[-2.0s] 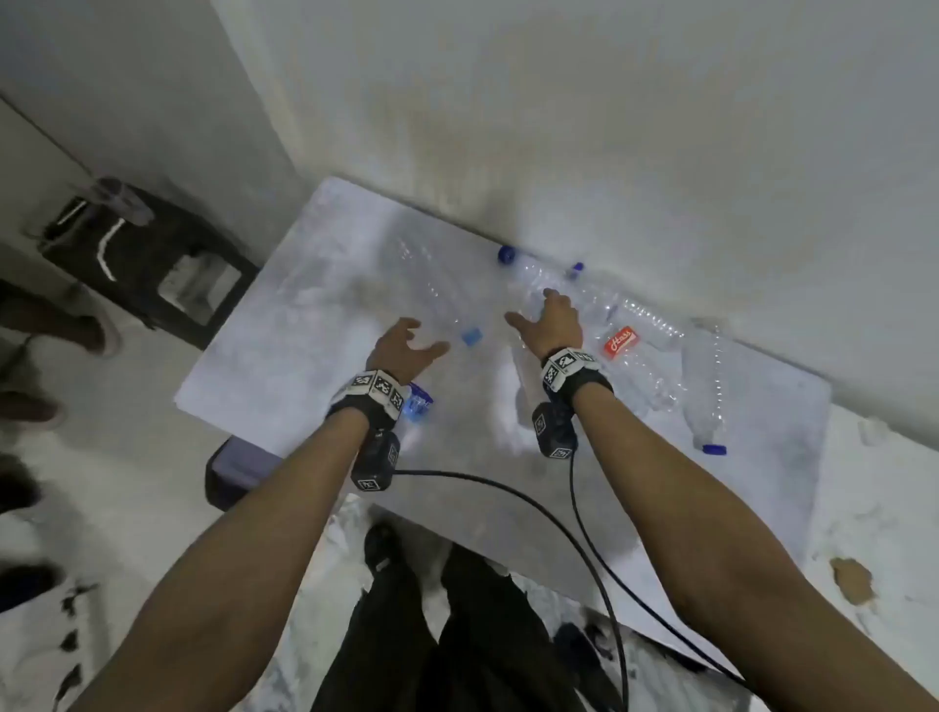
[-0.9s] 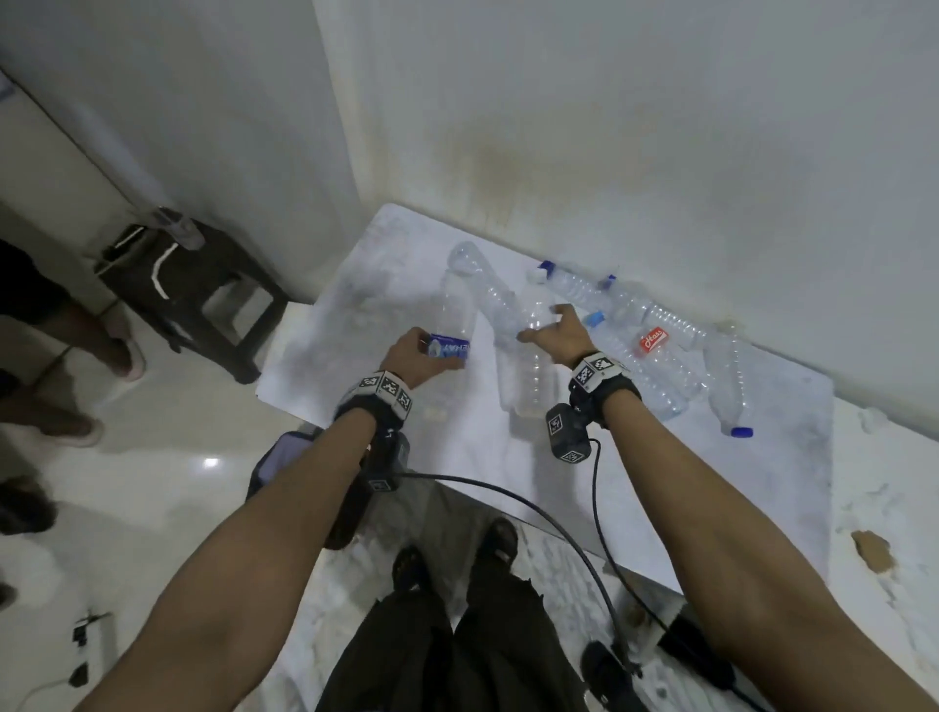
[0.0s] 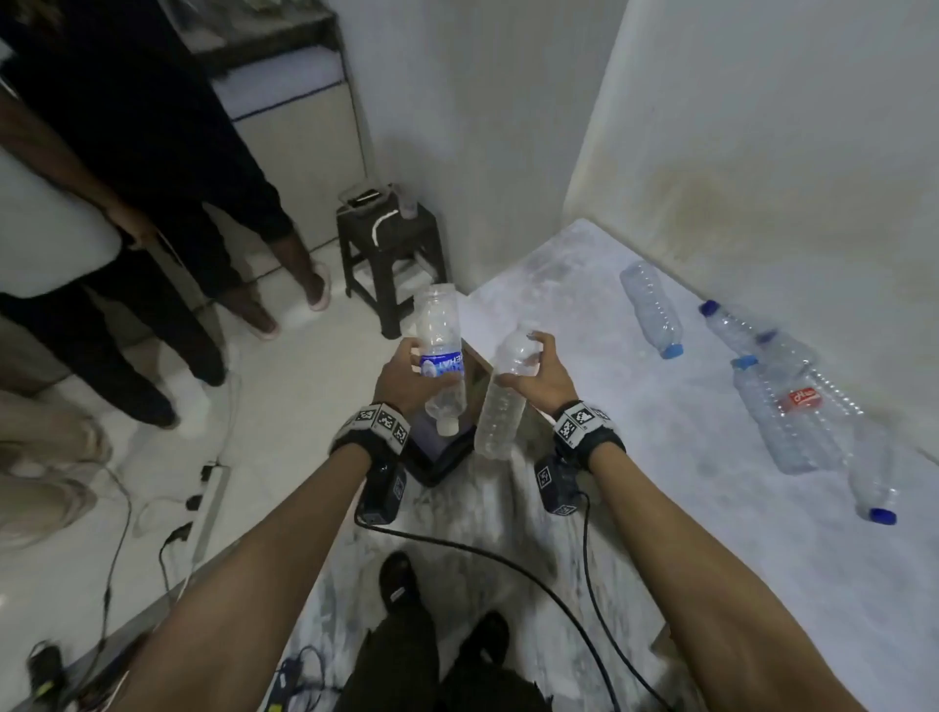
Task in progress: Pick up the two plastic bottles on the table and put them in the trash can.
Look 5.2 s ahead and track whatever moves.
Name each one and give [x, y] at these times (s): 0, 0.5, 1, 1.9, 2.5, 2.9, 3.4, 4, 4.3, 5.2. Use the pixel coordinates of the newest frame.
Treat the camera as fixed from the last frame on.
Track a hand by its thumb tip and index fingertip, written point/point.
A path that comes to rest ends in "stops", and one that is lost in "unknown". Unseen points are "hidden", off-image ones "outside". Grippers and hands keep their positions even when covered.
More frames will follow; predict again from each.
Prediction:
clear bottle with blue label: [442, 354] [363, 366] [366, 402] [395, 417] hidden hidden hidden hidden hidden hidden
clear bottle with white cap: [506, 393] [414, 387] [404, 414] [408, 428] hidden hidden hidden hidden hidden hidden
clear bottle with light blue cap: [651, 308] [651, 308] [651, 308] [651, 308] [651, 308] [651, 308] [651, 308] [652, 303] [654, 312] [497, 322]
ribbed bottle with light blue cap: [775, 417] [775, 417] [775, 417] [775, 417] [775, 417] [775, 417] [775, 417] [762, 408] [737, 397] [594, 342]
purple trash can lid: [437, 426] [437, 426] [437, 426] [434, 403] [431, 418] stops
left hand: [462, 376]/[430, 350] [383, 380]/[340, 332] [383, 420]/[365, 404] [400, 439]/[396, 415] [395, 405]/[395, 378] [479, 337]/[483, 309] [658, 352]/[663, 327] [644, 333]/[675, 323] [659, 342]/[684, 321] [524, 324]/[524, 295]
right hand: [492, 379]/[525, 338] [407, 381]/[441, 322] [406, 415]/[425, 378] [406, 440]/[420, 412] [416, 408]/[433, 394] [515, 350]/[539, 335] [717, 393]/[753, 393] [761, 443]/[800, 426] [726, 428]/[772, 420] [561, 383]/[598, 366]

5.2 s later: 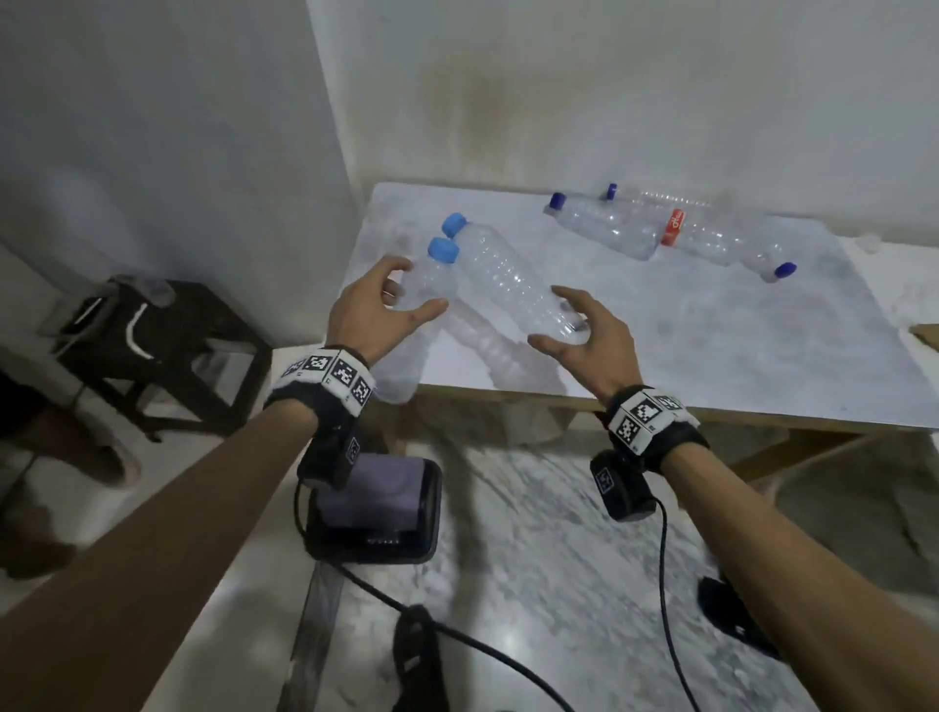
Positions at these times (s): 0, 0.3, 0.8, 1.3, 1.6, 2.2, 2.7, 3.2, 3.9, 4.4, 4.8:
clear bottle with light blue cap: [412, 323] [327, 447] [286, 524] [323, 527] [329, 537] [312, 548] hidden hidden hidden hidden hidden
ribbed bottle with light blue cap: [514, 279] [430, 389] [381, 526] [385, 538] [378, 534] hidden hidden hidden hidden hidden hidden
left hand: [447, 302]/[417, 271] [355, 421]/[327, 399] [301, 511]/[273, 496] [341, 528]/[319, 512] [347, 549]/[325, 501] [352, 493]/[345, 456] [516, 366]/[504, 336] [688, 292]/[665, 270] [636, 228]/[632, 203] [573, 219]/[585, 190] [578, 230]/[584, 212]
right hand: [531, 339]/[552, 293] [453, 447]/[467, 394] [397, 555]/[410, 510] [386, 550]/[404, 521] [375, 558]/[393, 516] [394, 487]/[418, 460] [564, 381]/[581, 365] [729, 312]/[744, 295] [727, 258]/[743, 242] [691, 249]/[710, 220] [691, 270]/[703, 237]

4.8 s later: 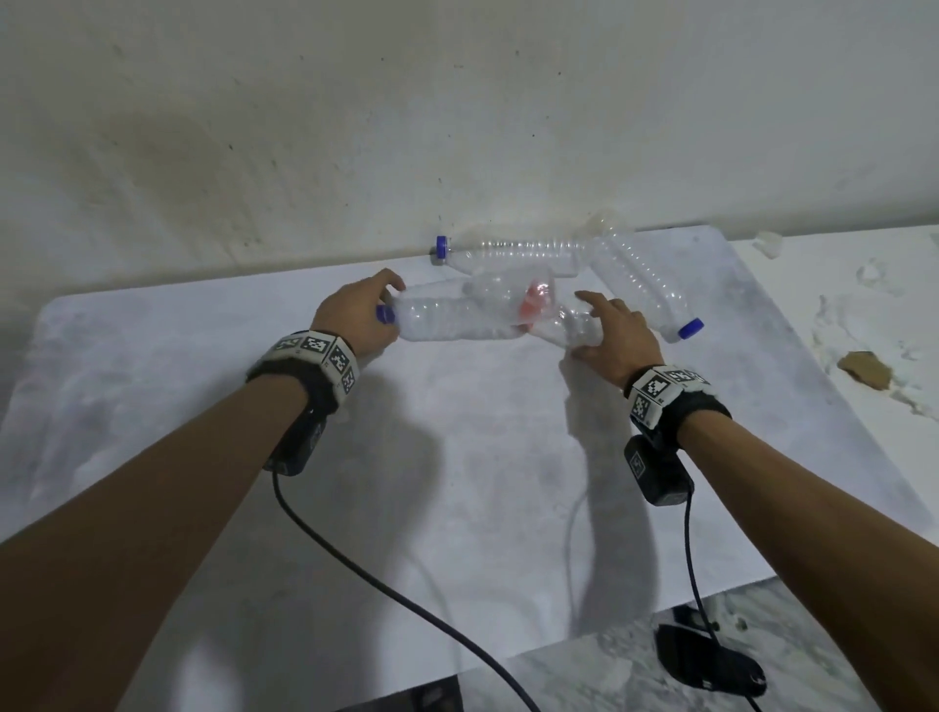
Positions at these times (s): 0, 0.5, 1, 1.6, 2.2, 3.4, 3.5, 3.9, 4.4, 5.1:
clear bottle with dark blue cap: [458, 314] [498, 384] [502, 335] [285, 395] outside outside outside outside outside outside
clear bottle with red label: [544, 308] [550, 341] [596, 339] [492, 434] outside outside outside outside outside outside
left hand: [395, 329]/[400, 297] [433, 409]/[434, 352] [449, 405]/[421, 371] [227, 547]/[161, 539] outside outside outside outside outside outside
right hand: [573, 353]/[579, 297] [590, 398]/[596, 340] [607, 400]/[638, 344] [523, 505]/[550, 415] outside outside outside outside outside outside

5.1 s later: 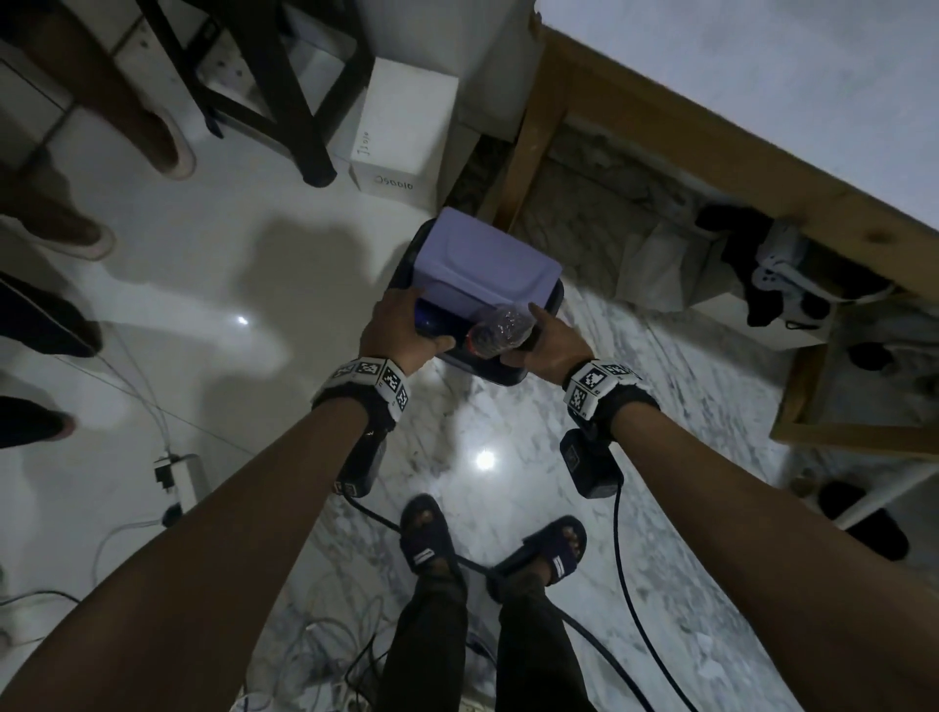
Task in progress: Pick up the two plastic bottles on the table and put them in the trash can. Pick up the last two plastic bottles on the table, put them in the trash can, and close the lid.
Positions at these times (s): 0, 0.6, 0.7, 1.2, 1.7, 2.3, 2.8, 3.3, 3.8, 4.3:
clear bottle with red label: [499, 332] [474, 330] stops
left hand: [464, 343]/[435, 304] [432, 370]/[409, 312] [428, 383]/[403, 321] [445, 372]/[421, 309] [435, 377]/[410, 328] [857, 50]/[780, 0] outside outside outside outside
right hand: [501, 357]/[531, 307] [498, 387]/[498, 354] [501, 390]/[501, 358] [505, 366]/[499, 334] [483, 371]/[480, 351] outside/[912, 69] outside outside outside outside

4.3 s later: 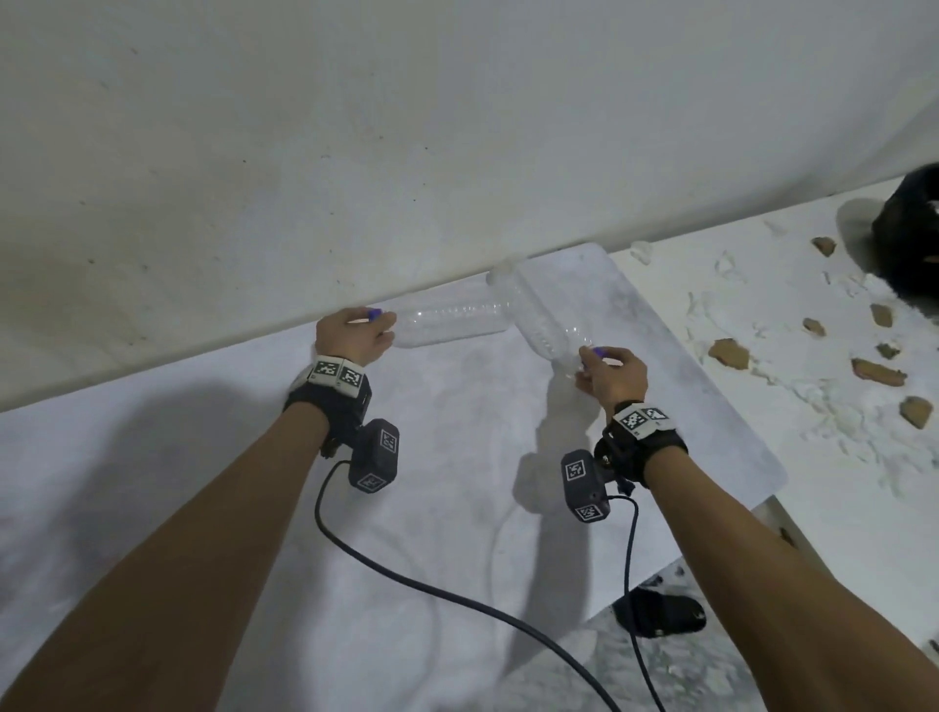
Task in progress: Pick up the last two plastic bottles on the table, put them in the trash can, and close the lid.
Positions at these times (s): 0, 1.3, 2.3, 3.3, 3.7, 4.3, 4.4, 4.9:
slim ribbed bottle with dark blue cap: [443, 319] hidden outside outside outside outside outside outside
tall clear bottle with dark blue cap: [543, 317] outside outside outside outside outside outside outside
right hand: [581, 352]/[589, 356] outside outside outside outside outside outside outside

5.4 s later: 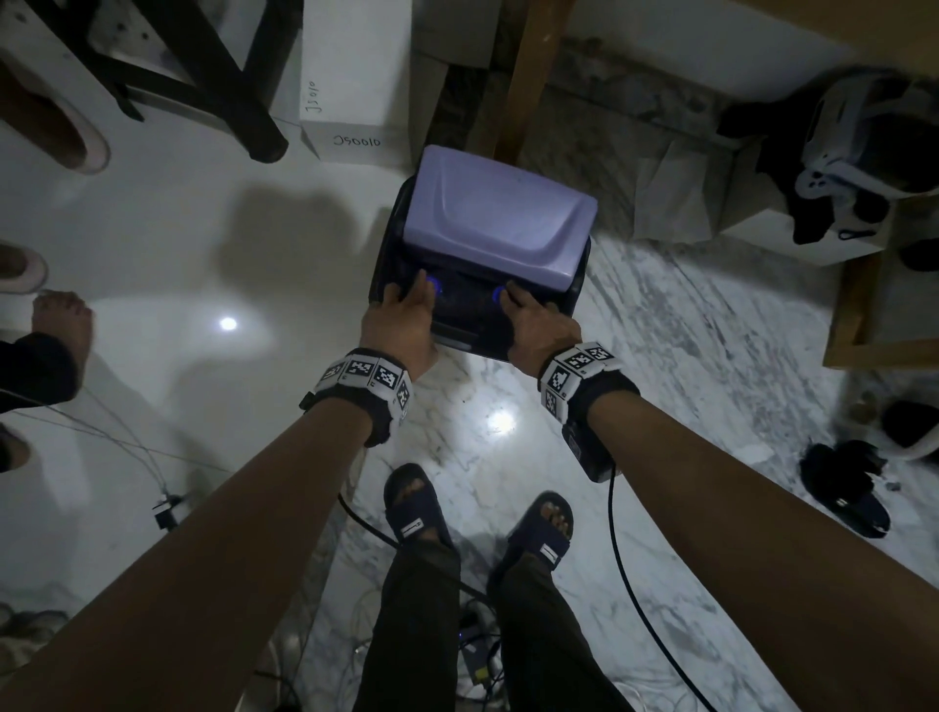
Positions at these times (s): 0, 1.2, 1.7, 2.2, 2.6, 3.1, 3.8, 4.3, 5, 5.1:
slim ribbed bottle with dark blue cap: [440, 289] [416, 296] [409, 287] [410, 281] [412, 278] [409, 270] [414, 271] hidden hidden hidden
tall clear bottle with dark blue cap: [494, 301] [441, 306] [423, 303] [423, 303] [423, 303] [423, 303] [423, 303] hidden hidden hidden
purple trash can lid: [500, 217] [500, 217] [500, 217] [500, 217] [500, 217] [500, 217] [500, 217] [507, 209] [493, 262] [495, 264]
left hand: [424, 341]/[430, 286] [399, 357]/[403, 298] [399, 359]/[401, 300] [393, 351]/[409, 284] [408, 347]/[414, 275] [400, 337]/[407, 260] [427, 352]/[419, 284] [439, 291]/[443, 213] [424, 260]/[460, 213] [421, 261]/[457, 214]
right hand: [518, 346]/[500, 289] [481, 348]/[464, 302] [482, 359]/[461, 308] [476, 351]/[453, 307] [461, 349]/[452, 304] [443, 353]/[446, 317] [466, 329]/[460, 284] [536, 294]/[545, 208] [540, 299]/[535, 239] [539, 295]/[535, 239]

